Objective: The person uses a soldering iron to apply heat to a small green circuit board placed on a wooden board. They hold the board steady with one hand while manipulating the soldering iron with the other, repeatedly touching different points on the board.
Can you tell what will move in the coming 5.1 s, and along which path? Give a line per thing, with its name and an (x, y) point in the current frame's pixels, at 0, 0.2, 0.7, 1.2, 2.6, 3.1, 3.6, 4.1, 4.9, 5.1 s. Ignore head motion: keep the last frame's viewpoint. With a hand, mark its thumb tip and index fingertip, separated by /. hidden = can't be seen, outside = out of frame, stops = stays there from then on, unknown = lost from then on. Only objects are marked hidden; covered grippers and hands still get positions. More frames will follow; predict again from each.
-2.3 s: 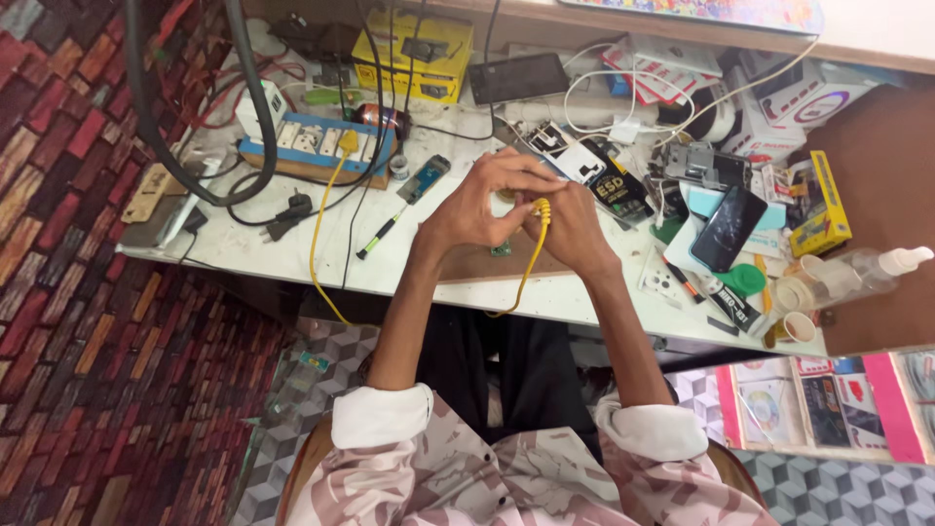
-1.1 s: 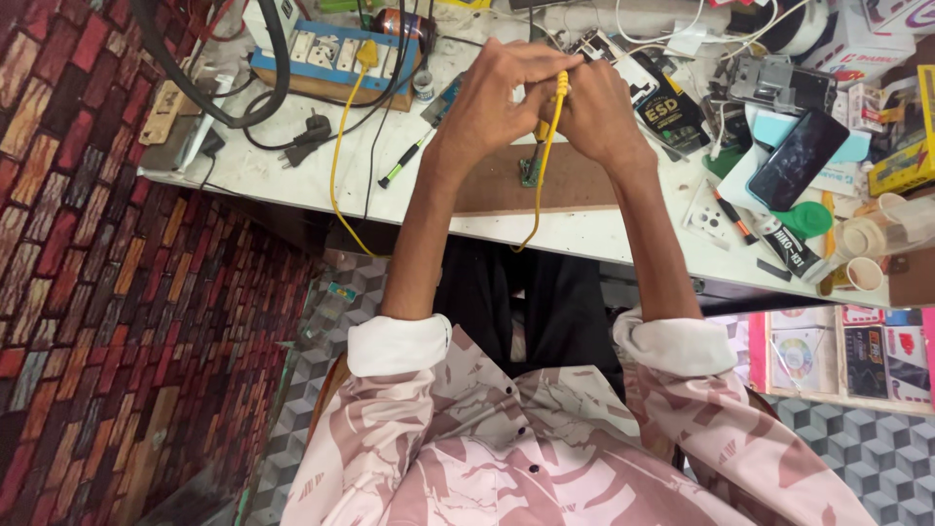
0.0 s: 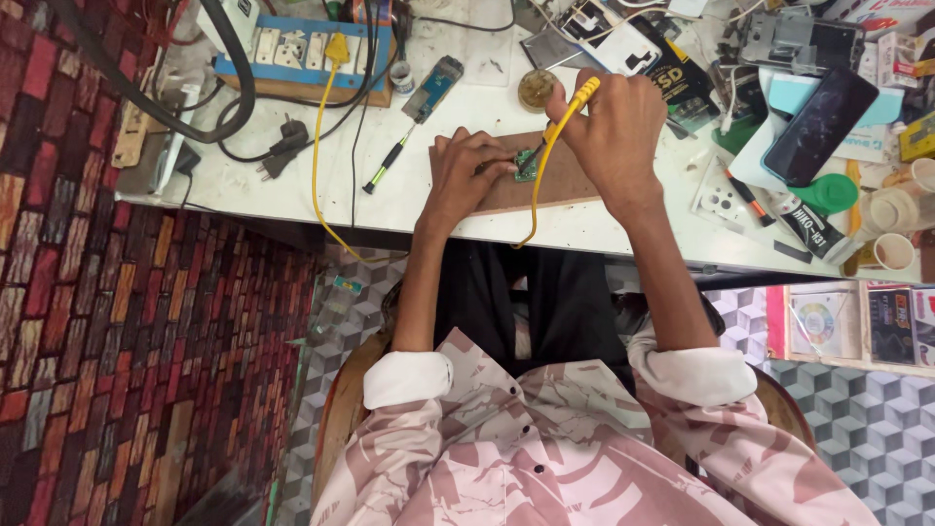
yellow soldering iron: (562, 120) (554, 128) (569, 150) (569, 168) (638, 157) (624, 148) (611, 151) (623, 167) (615, 177) (619, 180)
left hand: (514, 169)/(513, 158) (519, 172)/(517, 156) (516, 173)/(517, 157) (512, 168)/(514, 155) (496, 176)/(491, 142) (484, 331)/(503, 318) (498, 320)/(460, 274) (481, 312)/(480, 287) (509, 169)/(512, 155) (511, 170)/(509, 155)
right hand: (551, 87)/(581, 111) (545, 87)/(571, 110) (548, 131)/(571, 149) (568, 153)/(590, 165) (678, 156)/(647, 154) (659, 147)/(634, 146) (641, 151)/(624, 152) (663, 157)/(639, 170) (656, 168)/(638, 182) (657, 168)/(641, 184)

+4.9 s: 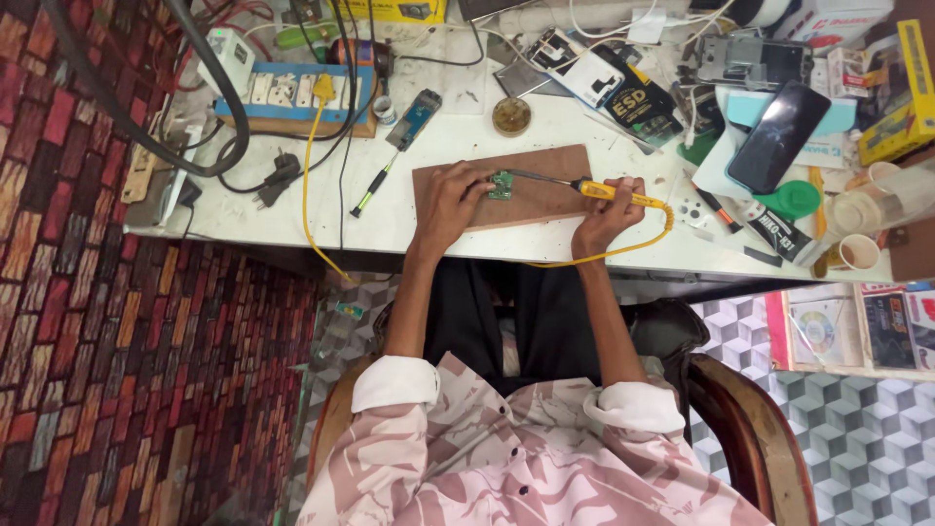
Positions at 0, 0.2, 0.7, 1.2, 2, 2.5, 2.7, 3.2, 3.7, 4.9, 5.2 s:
yellow soldering iron: (593, 188) (597, 191) (592, 193) (590, 190) (555, 162) (528, 140) (519, 164) (611, 163) (580, 110) (553, 124) (553, 124)
right hand: (630, 178)/(615, 192) (631, 178)/(617, 194) (626, 179)/(617, 196) (624, 176)/(613, 193) (566, 136)/(573, 163) (505, 126)/(531, 139) (493, 151)/(519, 162) (624, 163)/(629, 167) (581, 115)/(586, 108) (555, 122)/(563, 121) (556, 121)/(561, 124)

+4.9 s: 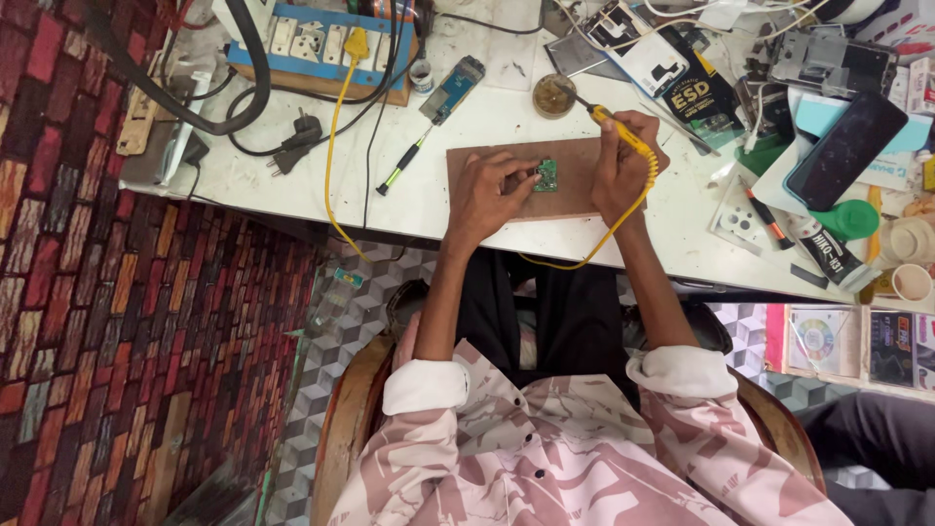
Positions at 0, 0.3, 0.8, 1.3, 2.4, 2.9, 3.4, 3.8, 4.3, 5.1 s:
yellow soldering iron: (606, 120) (604, 119) (602, 118) (603, 124) (678, 185) (670, 198) (689, 171) (674, 191) (695, 188) (691, 212)
small green circuit board: (545, 175) (544, 174) (540, 176) (545, 174) (547, 178) (562, 190) (560, 225) (562, 233) (578, 211) (588, 186)
brown wooden board: (538, 180) (538, 180) (538, 180) (538, 180) (538, 180) (538, 180) (538, 180) (538, 180) (562, 195) (589, 199)
left hand: (536, 181)/(538, 160) (534, 181)/(536, 161) (533, 181)/(534, 163) (537, 182)/(538, 165) (542, 185)/(539, 166) (550, 195)/(552, 182) (549, 225)/(552, 211) (551, 229)/(556, 218) (565, 218)/(568, 203) (576, 192)/(576, 173)
right hand: (610, 118)/(617, 117) (609, 116)/(613, 120) (612, 119)/(615, 118) (603, 122)/(608, 126) (736, 193)/(701, 191) (720, 214)/(688, 208) (741, 180)/(706, 174) (724, 195)/(687, 193) (742, 201)/(708, 194) (749, 215)/(711, 220)

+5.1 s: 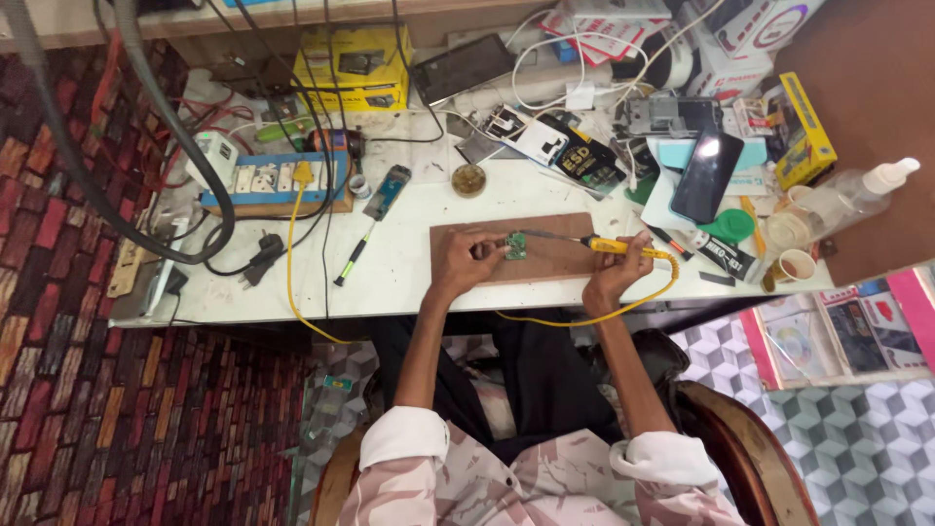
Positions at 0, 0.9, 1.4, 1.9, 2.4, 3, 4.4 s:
right hand: (649, 236)/(623, 248) (637, 226)/(620, 243) (632, 234)/(613, 249) (633, 234)/(618, 249) (630, 230)/(615, 248) (626, 230)/(615, 243) (637, 227)/(621, 240)

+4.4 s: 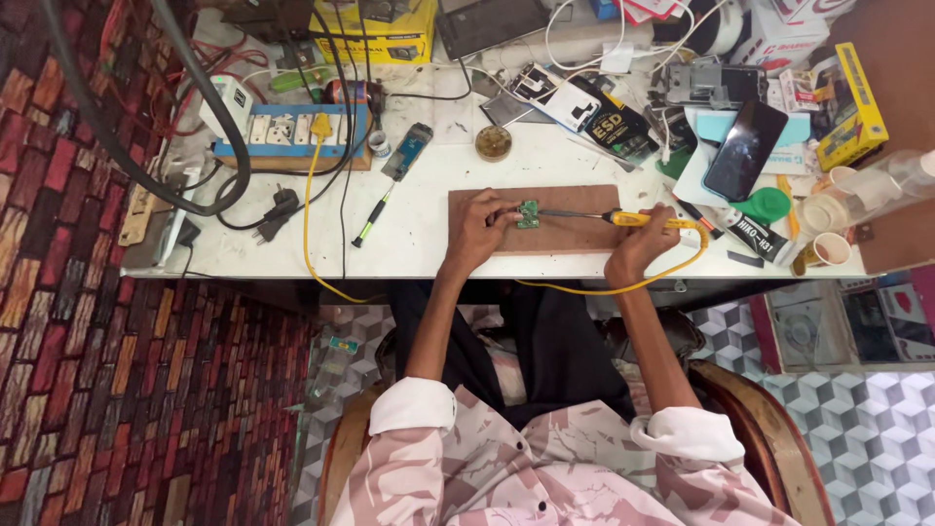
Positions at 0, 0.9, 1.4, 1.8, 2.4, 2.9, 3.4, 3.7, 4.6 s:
yellow soldering iron: (627, 218) (607, 207) (603, 207) (604, 208) (603, 210) (601, 213) (569, 209) (566, 215) (573, 218)
left hand: (519, 216)/(521, 200) (515, 212)/(514, 198) (514, 212)/(511, 197) (514, 212)/(510, 199) (514, 213)/(511, 200) (513, 214)/(511, 203) (510, 212)/(506, 203) (509, 219)/(513, 206) (426, 290)/(416, 288)
right hand: (668, 204)/(649, 217) (648, 194)/(629, 206) (641, 193)/(623, 208) (645, 191)/(629, 202) (644, 193)/(626, 205) (642, 197)/(625, 212) (588, 181)/(588, 202) (572, 207)/(573, 184) (567, 193)/(573, 212)

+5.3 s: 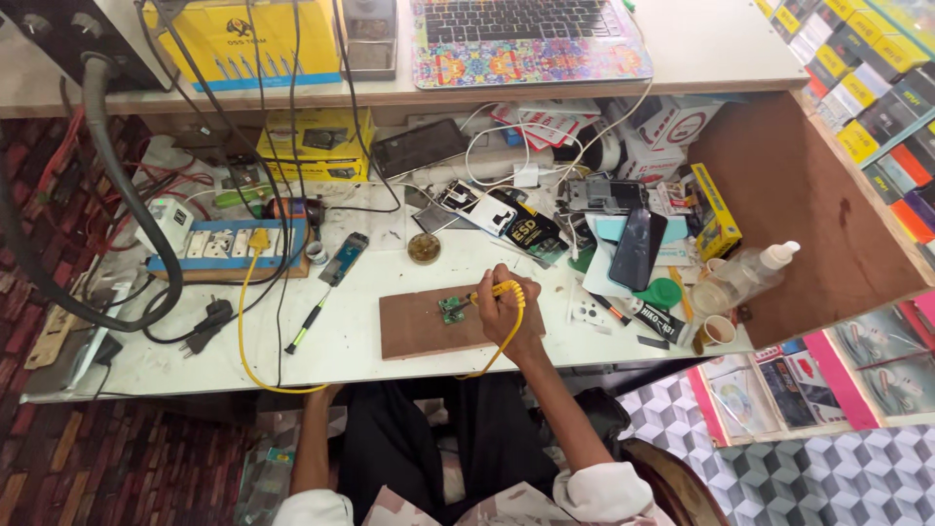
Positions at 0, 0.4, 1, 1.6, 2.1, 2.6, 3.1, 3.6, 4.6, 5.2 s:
yellow soldering iron: (489, 292) (481, 281) (471, 290) (484, 279) (475, 277) (466, 274) (457, 272) (452, 270) (549, 267) (526, 293)
small green circuit board: (451, 310) (451, 310) (451, 310) (451, 310) (451, 310) (451, 310) (434, 302) (437, 307) stops
left hand: (359, 338)/(348, 318) (374, 352)/(370, 337) (388, 387)/(387, 371) (323, 412)/(289, 400) (309, 420)/(257, 433) (422, 312)/(417, 290) (426, 311)/(425, 300) stops
right hand: (483, 279)/(488, 284) (485, 279)/(481, 265) (462, 273)/(470, 292) (481, 275)/(484, 269) (476, 263)/(482, 266) (467, 274)/(462, 260) (455, 270)/(451, 256) (435, 258)/(451, 268) (575, 254)/(562, 266) (567, 281)/(548, 289)

